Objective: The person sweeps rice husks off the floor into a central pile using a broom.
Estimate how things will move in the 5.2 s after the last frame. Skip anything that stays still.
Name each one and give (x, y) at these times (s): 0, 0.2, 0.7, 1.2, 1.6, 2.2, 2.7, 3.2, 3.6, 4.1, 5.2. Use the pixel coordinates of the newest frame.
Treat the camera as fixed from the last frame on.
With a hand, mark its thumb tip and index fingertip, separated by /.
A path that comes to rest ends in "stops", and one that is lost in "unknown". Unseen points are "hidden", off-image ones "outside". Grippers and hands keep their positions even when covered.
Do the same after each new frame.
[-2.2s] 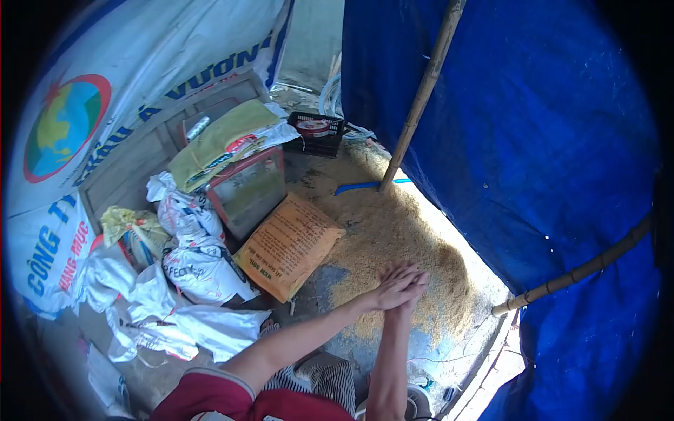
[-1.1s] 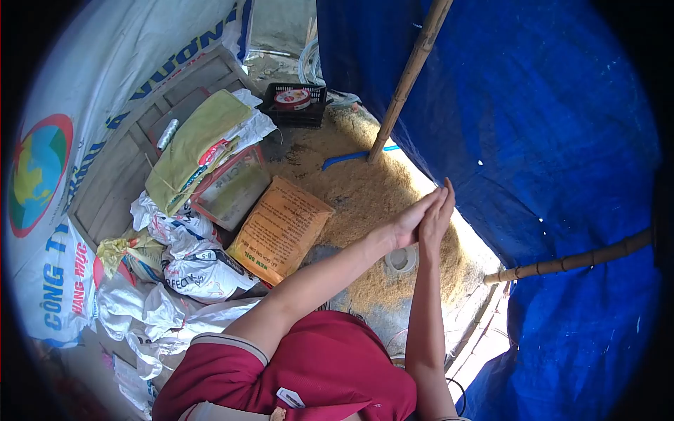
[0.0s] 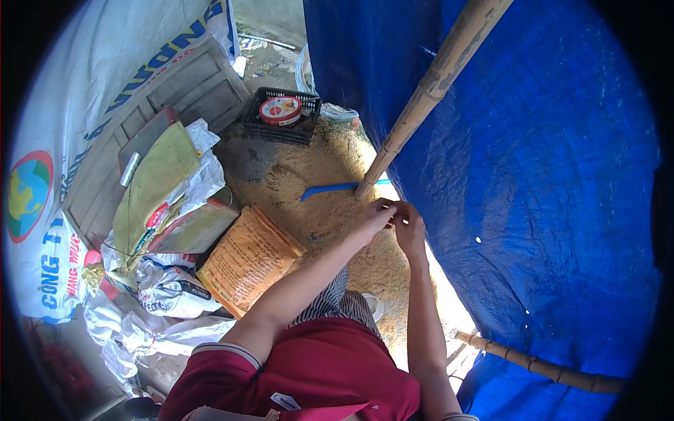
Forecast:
straw broom with blue handle: (324, 188) (324, 188) (324, 188) (324, 188) (330, 187) (320, 178) (282, 149) (281, 120) (302, 99) (307, 98) (327, 204)
left hand: (393, 206)/(396, 207) (382, 185)/(385, 186) (352, 125)/(354, 126) (332, 153)/(331, 154) (333, 179)/(328, 177) (317, 166)/(313, 169) (279, 137)/(269, 135) (271, 104)/(260, 102) (273, 106)/(259, 116) (296, 106)/(295, 107) (343, 227)/(342, 230)
right hand: (400, 213)/(399, 202) (392, 190)/(391, 183) (356, 124)/(358, 117) (353, 130)/(353, 126) (357, 148)/(359, 143) (346, 149)/(348, 144) (326, 123)/(327, 117) (329, 111)/(334, 97) (320, 61)/(322, 48) (320, 70)/(318, 65) (354, 248)/(346, 255)

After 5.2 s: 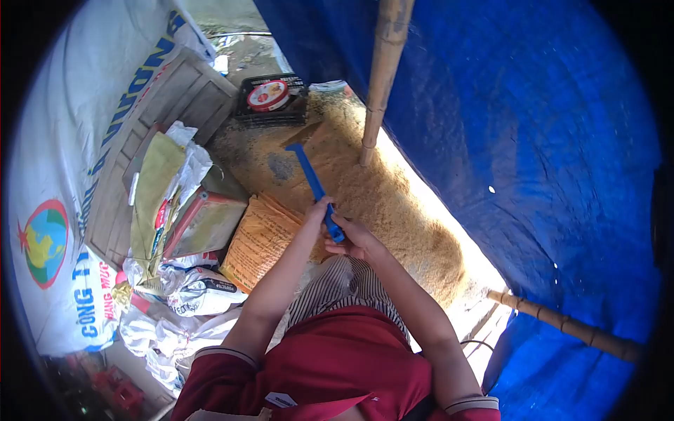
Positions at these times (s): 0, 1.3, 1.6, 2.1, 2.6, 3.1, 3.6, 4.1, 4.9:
straw broom with blue handle: (311, 177) (261, 204) (289, 228) (259, 202) (307, 250) (272, 242) (273, 242) (323, 295) (335, 309)
left hand: (330, 197)/(329, 200) (276, 227)/(275, 230) (270, 255)/(268, 258) (261, 227)/(259, 231) (302, 281)/(300, 284) (279, 268)/(277, 269) (286, 260)/(285, 260) (294, 312)/(292, 313) (316, 331)/(313, 331)
right hand: (335, 217)/(332, 226) (318, 258)/(316, 255) (302, 260)/(299, 258) (313, 271)/(309, 267) (318, 288)/(315, 284) (318, 317)/(314, 313) (349, 306)/(344, 302) (368, 326)/(364, 318) (361, 353)/(358, 346)

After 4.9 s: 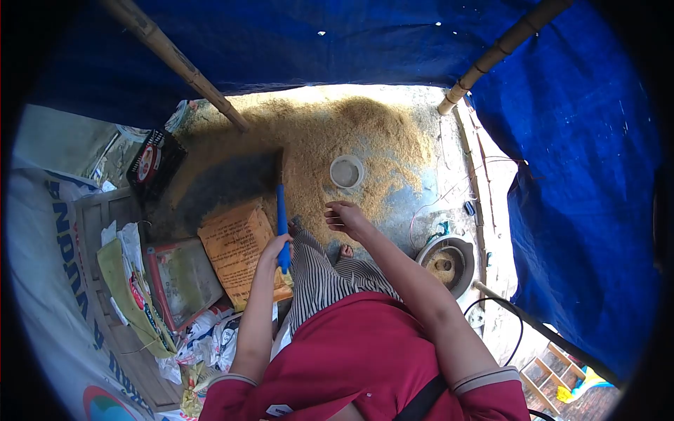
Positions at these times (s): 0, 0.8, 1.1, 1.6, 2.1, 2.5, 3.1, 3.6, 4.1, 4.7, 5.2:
straw broom with blue handle: (281, 203) (308, 218) (301, 225) (248, 212) (164, 209) (177, 209) (153, 202) (233, 206) (243, 221) (293, 247) (282, 276)
left hand: (289, 238)/(289, 242) (328, 242)/(327, 246) (307, 270)/(308, 273) (281, 238)/(287, 242) (188, 211)/(190, 213) (196, 196)/(198, 201) (175, 199)/(178, 202) (262, 222)/(265, 222) (274, 244)/(280, 245) (331, 274)/(337, 276) (310, 290)/(318, 291)
right hand: (333, 206)/(327, 206) (357, 231)/(349, 230) (338, 237)/(331, 237) (276, 229)/(278, 242) (206, 221)/(213, 221) (212, 207)/(215, 210) (218, 208)/(219, 210) (240, 211)/(240, 213) (274, 241)/(276, 244) (329, 295)/(325, 287) (311, 303)/(309, 306)

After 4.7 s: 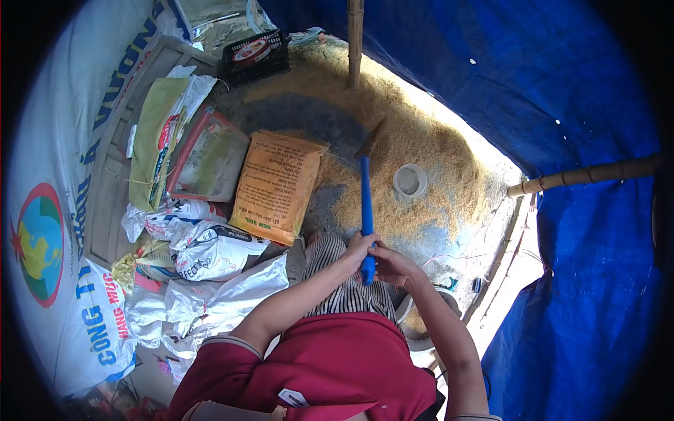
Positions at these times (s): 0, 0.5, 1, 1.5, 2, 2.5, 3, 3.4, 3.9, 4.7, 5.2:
straw broom with blue handle: (365, 187) (327, 208) (305, 230) (319, 235) (319, 252) (324, 232) (357, 213) (336, 250) (367, 239) (369, 280) (369, 330)
left hand: (376, 236)/(378, 242) (340, 240)/(344, 246) (313, 276)/(314, 273) (313, 279)/(316, 278) (289, 271)/(293, 262) (307, 267)/(311, 260) (312, 264)/(316, 257) (316, 262)/(320, 255) (302, 270)/(307, 263) (308, 293)/(313, 288) (319, 312)/(324, 306)
right hand: (372, 248)/(365, 243) (336, 250)/(330, 252) (311, 270)/(302, 278) (311, 273)/(300, 284) (323, 283)/(322, 290) (331, 259)/(331, 266) (359, 255)/(360, 263) (357, 287)/(363, 292) (379, 290)/(382, 296) (369, 329)/(373, 331) (374, 362)/(375, 363)

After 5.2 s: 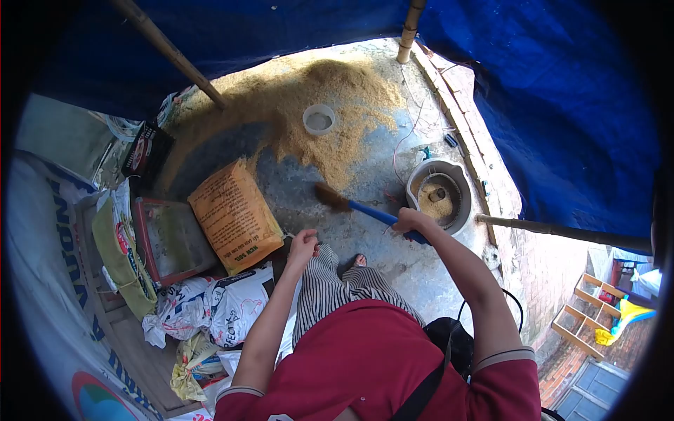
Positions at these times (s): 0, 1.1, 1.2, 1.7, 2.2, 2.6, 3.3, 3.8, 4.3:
straw broom with blue handle: (364, 209) (353, 212) (344, 212) (261, 134) (227, 115) (227, 83) (206, 94) (154, 140) (185, 102)
left hand: (315, 238)/(316, 232) (342, 236)/(341, 228) (335, 228)/(334, 220) (272, 155)/(275, 157) (246, 113)/(252, 117) (254, 91)/(259, 96) (228, 106)/(233, 109) (167, 132)/(168, 134) (183, 103)/(189, 106)
right hand: (399, 230)/(404, 233) (398, 239)/(405, 238) (388, 233)/(394, 232) (308, 156)/(313, 162) (251, 116)/(250, 119) (234, 89)/(236, 88) (212, 110)/(222, 106) (166, 102)/(173, 104) (215, 71)/(218, 76)

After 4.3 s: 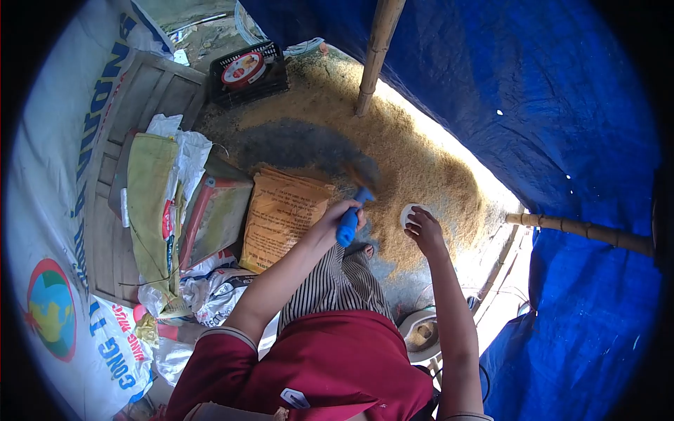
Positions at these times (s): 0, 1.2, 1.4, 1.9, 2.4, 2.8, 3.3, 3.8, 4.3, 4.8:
straw broom with blue handle: (359, 200) (243, 151) (221, 151) (249, 151) (240, 135) (275, 140) (271, 125) (277, 115) (305, 83) (294, 79)
left hand: (357, 203)/(358, 210) (266, 163)/(265, 168) (240, 153)/(240, 155) (240, 191)/(241, 197) (264, 144)/(263, 147) (267, 182)/(266, 182) (282, 157)/(279, 156) (256, 159)/(257, 154) (307, 105)/(303, 106) (282, 115)/(279, 113)
right hand: (418, 215)/(413, 209) (370, 194)/(364, 192) (348, 176)/(343, 177) (353, 174)/(348, 175) (375, 188)/(369, 188) (370, 181)/(364, 180) (379, 194)/(373, 192) (386, 191)/(380, 189) (391, 204)/(385, 203) (374, 211)/(369, 210)

